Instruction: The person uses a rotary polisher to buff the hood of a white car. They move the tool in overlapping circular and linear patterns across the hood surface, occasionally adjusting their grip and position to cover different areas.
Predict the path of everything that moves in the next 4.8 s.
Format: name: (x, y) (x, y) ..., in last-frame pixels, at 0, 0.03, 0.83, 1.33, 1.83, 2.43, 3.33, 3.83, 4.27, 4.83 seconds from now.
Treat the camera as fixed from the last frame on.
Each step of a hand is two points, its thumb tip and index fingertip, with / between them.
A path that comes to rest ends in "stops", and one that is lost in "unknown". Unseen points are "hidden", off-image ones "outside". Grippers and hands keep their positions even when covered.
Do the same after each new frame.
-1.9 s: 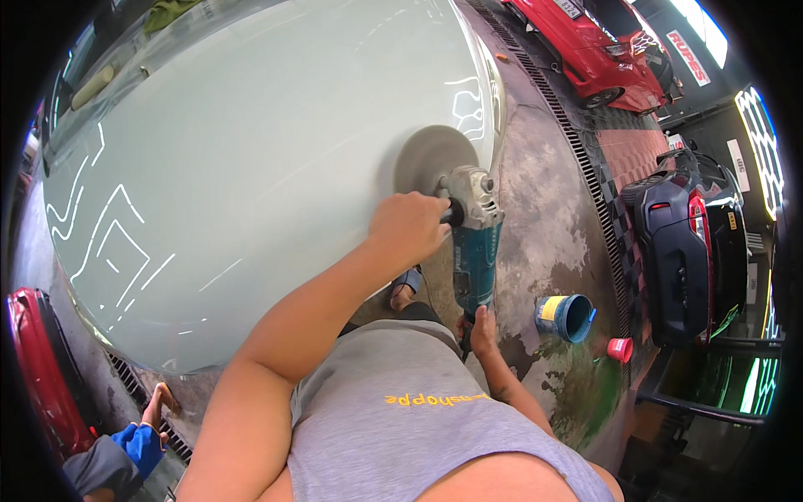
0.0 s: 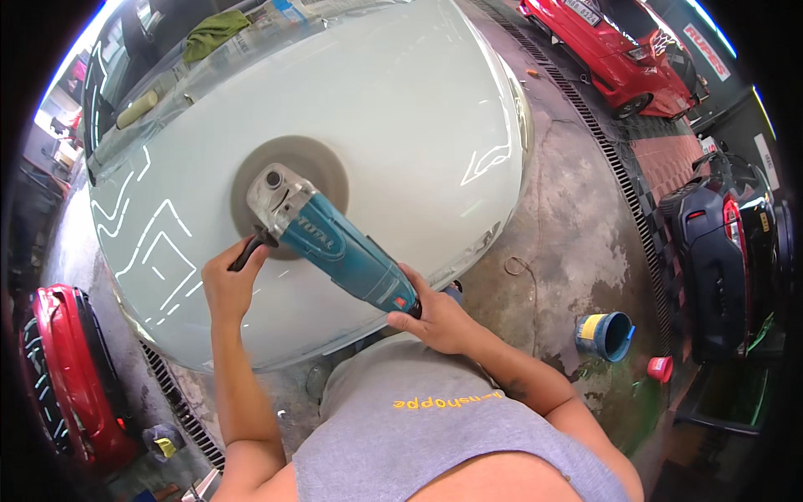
teal rotary polisher: (314, 228) (314, 231) (481, 254) (513, 161) (448, 166) (235, 274) (401, 169) (200, 293) (256, 264) (438, 190)
left hand: (267, 249)/(256, 238) (274, 252)/(262, 241) (446, 268)/(441, 244) (479, 160)/(470, 146) (406, 183)/(388, 168) (213, 304)/(198, 298) (409, 213)/(423, 207) (184, 316)/(216, 273) (254, 289)/(295, 252) (467, 226)/(468, 212)
right hand: (390, 317)/(401, 264) (396, 320)/(410, 266) (487, 339)/(498, 320) (532, 266)/(541, 256) (492, 273)/(499, 256) (330, 335)/(324, 276) (451, 293)/(449, 251) (284, 352)/(274, 286) (358, 336)/(352, 271) (477, 305)/(484, 286)

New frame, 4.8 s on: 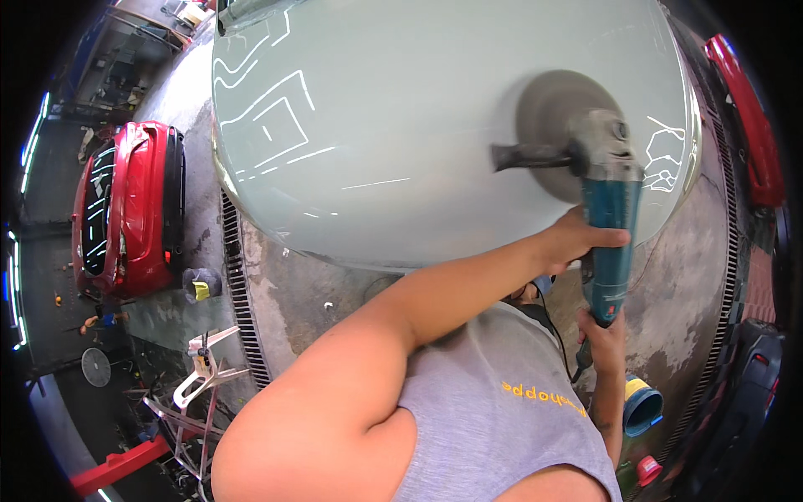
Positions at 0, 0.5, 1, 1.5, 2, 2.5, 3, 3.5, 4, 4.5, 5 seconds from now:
teal rotary polisher: (606, 182) (368, 189) (299, 158) (613, 212) (640, 241) (650, 226) (706, 147) (688, 182) (698, 163) (659, 250) (692, 210)
left hand: (627, 237)/(623, 220) (365, 215)/(411, 183) (278, 173)/(328, 143) (622, 252)/(621, 244) (649, 268)/(640, 253) (674, 270)/(661, 247) (726, 183)/(711, 171) (715, 212)/(695, 195) (714, 219)/(695, 194) (660, 312)/(646, 270) (691, 268)/(666, 225)
right hand: (580, 313)/(594, 298) (444, 286)/(463, 223) (348, 250)/(371, 186) (575, 315)/(590, 289) (643, 317)/(630, 293) (630, 309)/(639, 278) (688, 237)/(690, 224) (687, 270)/(685, 241) (686, 267)/(682, 238) (671, 296)/(657, 260) (701, 229)/(686, 206)

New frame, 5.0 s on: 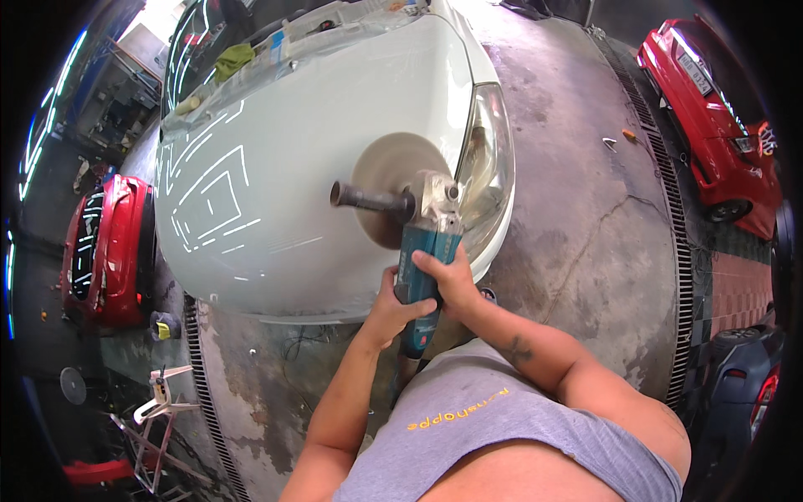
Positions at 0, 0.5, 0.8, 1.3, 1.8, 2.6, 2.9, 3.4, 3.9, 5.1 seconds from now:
teal rotary polisher: (429, 238) (451, 177) (413, 296) (386, 317) (432, 246) (465, 110) (465, 66) (455, 74) (461, 56) (464, 54)
left hand: (432, 302)/(407, 262) (453, 282)/(426, 272) (386, 381)/(362, 347) (352, 393)/(337, 362) (408, 346)/(389, 318) (497, 208)/(472, 206) (506, 147)/(482, 153) (512, 146)/(495, 156) (504, 118)/(485, 137) (518, 120)/(499, 137)
right hand: (415, 256)/(427, 237) (451, 174)/(443, 174) (401, 314)/(402, 297) (367, 334)/(375, 317) (417, 256)/(422, 245) (463, 112)/(457, 113) (465, 63)/(456, 70) (464, 62)/(453, 69) (465, 50)/(454, 57) (478, 47)/(457, 56)

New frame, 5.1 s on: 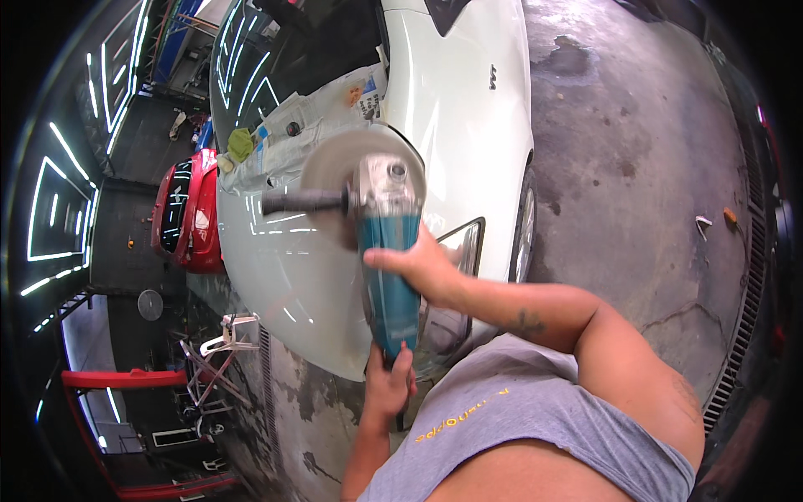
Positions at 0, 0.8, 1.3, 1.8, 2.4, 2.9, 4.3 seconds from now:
teal rotary polisher: (388, 228) (401, 279) (378, 223) (358, 324) (385, 286) (374, 348) (346, 382)
left hand: (407, 350)/(401, 345) (413, 391)/(385, 368) (398, 341)/(399, 335) (372, 412)/(365, 396) (387, 390)/(369, 351) (367, 434)/(352, 398) (350, 442)/(343, 414)
right hand: (367, 260)/(385, 223) (392, 309)/(385, 280) (351, 249)/(379, 218) (332, 358)/(357, 319) (384, 303)/(383, 289) (353, 376)/(363, 351) (322, 402)/(346, 377)

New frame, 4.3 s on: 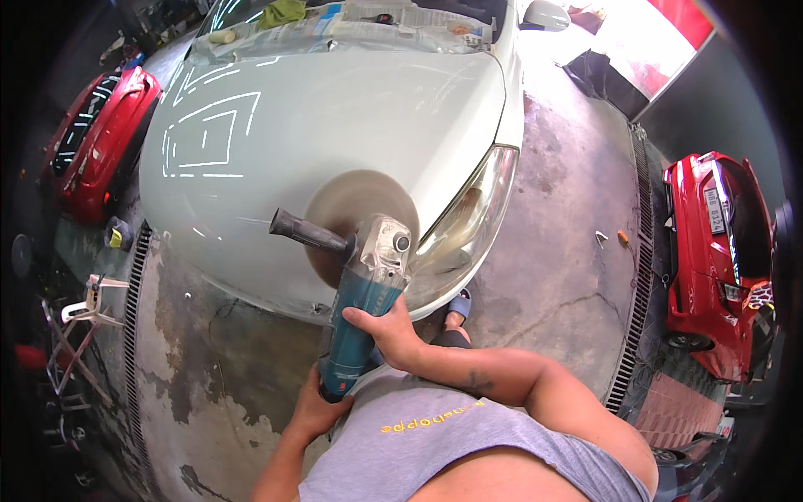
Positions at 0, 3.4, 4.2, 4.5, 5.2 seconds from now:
teal rotary polisher: (370, 286) hidden (573, 152) (401, 182) (453, 110)
left hand: (356, 394)/(331, 356) outside (535, 269)/(526, 188) (441, 242)/(451, 186) (461, 115)/(481, 126)

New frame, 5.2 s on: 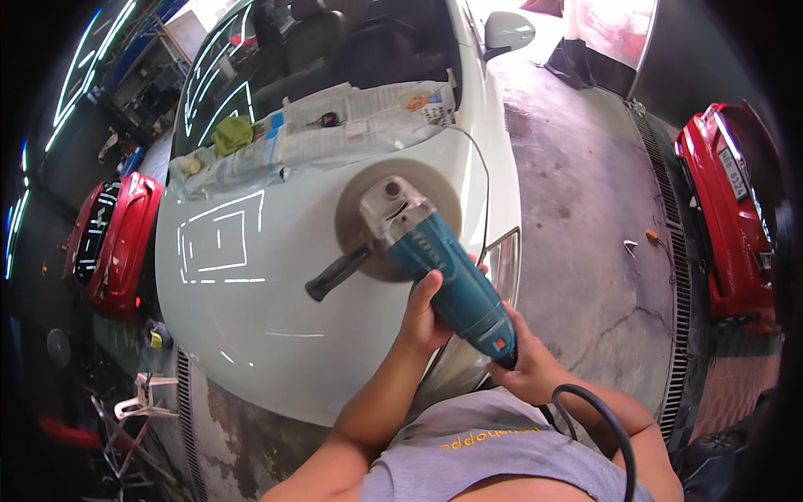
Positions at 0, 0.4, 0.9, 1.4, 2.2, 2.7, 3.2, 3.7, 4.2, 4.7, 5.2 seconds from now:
teal rotary polisher: (424, 248) (464, 199) (372, 294) (492, 161) (315, 203) (272, 209) (401, 192) (286, 283) (397, 236) (345, 294) (356, 369)
left hand: (429, 271)/(462, 252) (464, 207)/(500, 216) (373, 316)/(407, 283) (511, 162)/(533, 170) (316, 191)/(345, 185) (266, 200)/(300, 196) (409, 185)/(436, 188) (280, 298)/(313, 265) (397, 248)/(432, 241) (308, 324)/(290, 326) (339, 400)/(324, 396)
right hand: (494, 365)/(503, 299) (524, 326)/(526, 265) (453, 374)/(460, 327) (584, 232)/(567, 236) (401, 214)/(400, 228) (331, 230)/(345, 244) (490, 243)/(482, 247) (360, 320)/(369, 285) (470, 311)/(470, 287) (437, 383)/(425, 320) (461, 418)/(448, 357)

